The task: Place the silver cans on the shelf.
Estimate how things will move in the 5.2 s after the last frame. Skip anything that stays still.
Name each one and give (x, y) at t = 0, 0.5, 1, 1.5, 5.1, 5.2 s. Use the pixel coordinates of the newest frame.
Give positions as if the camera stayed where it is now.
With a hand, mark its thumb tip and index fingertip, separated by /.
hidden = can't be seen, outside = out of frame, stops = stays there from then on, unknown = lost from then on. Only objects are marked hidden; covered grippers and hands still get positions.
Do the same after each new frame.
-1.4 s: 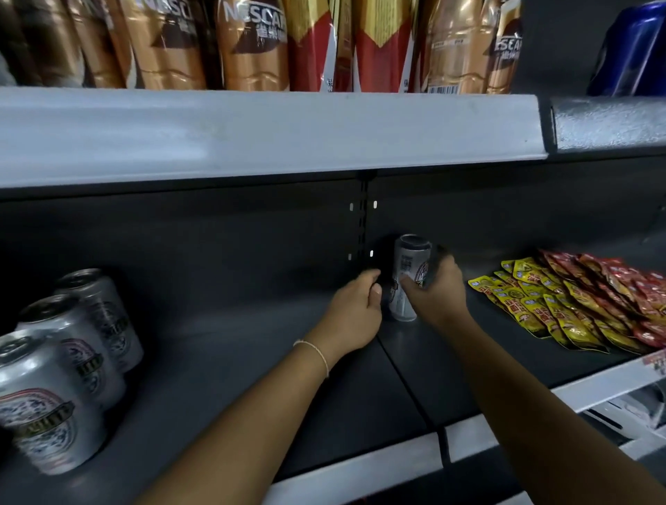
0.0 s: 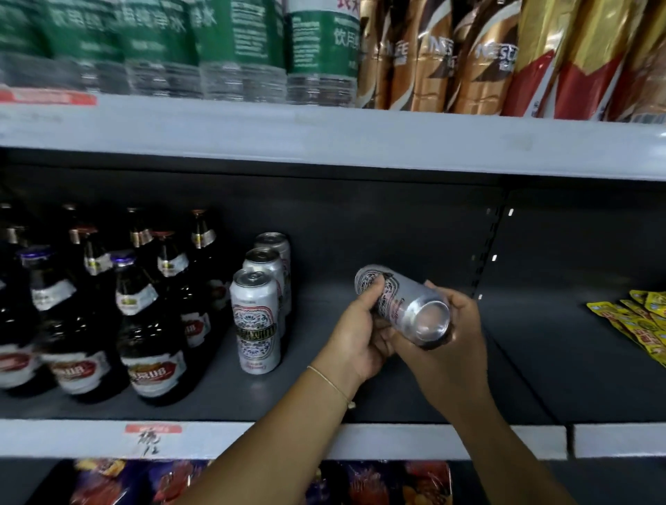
silver beer can: (401, 303) (338, 307) (236, 334) (216, 353) (220, 343) (218, 344)
left hand: (387, 280)/(407, 301) (358, 319)/(335, 273) (272, 353)/(252, 298) (240, 367)/(224, 315) (248, 382)/(231, 345) (248, 382)/(230, 345)
right hand: (388, 341)/(428, 294) (323, 370)/(355, 319) (239, 398)/(254, 348) (219, 408)/(233, 365) (278, 267)/(252, 285) (273, 266)/(273, 281)

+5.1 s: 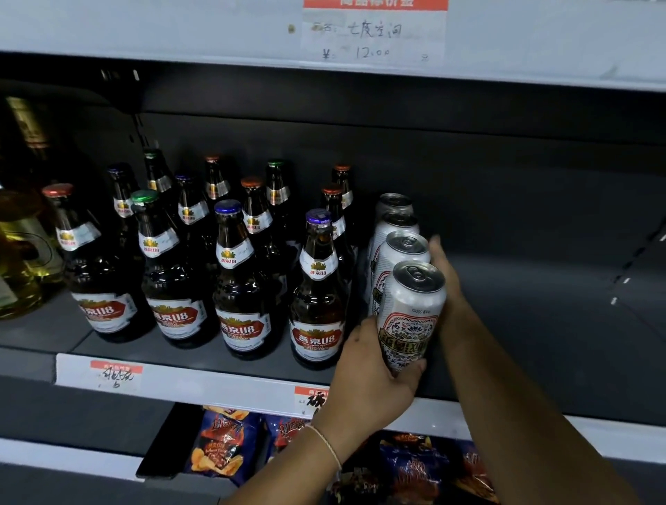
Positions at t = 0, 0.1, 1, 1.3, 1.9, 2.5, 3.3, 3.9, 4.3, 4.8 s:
silver beer can: (407, 318) (405, 318) (385, 331) stops
dark beer bottle with blue cap: (240, 286) (240, 286) (240, 286) (240, 286) (240, 286) (240, 286) (222, 290) (132, 300) stops
dark beer bottle with green cap: (170, 275) (170, 275) (170, 275) (170, 275) (170, 275) (170, 275) (170, 275) (162, 278) (158, 283) (118, 292)
left hand: (423, 359)/(393, 317) (422, 359)/(392, 317) (326, 325)/(311, 328) (315, 299)/(293, 284) (326, 316)/(286, 311) (283, 305)/(255, 312) (265, 328)/(219, 284) (197, 314)/(153, 271) (197, 311)/(158, 287) (122, 299)/(95, 308)
right hand: (430, 236)/(395, 253) (436, 234)/(409, 250) (391, 231)/(394, 205) (300, 220)/(325, 192) (299, 245)/(313, 233) (300, 232)/(329, 188) (204, 253)/(252, 231) (125, 226)/(164, 179) (138, 226)/(158, 212) (79, 208)/(87, 165)

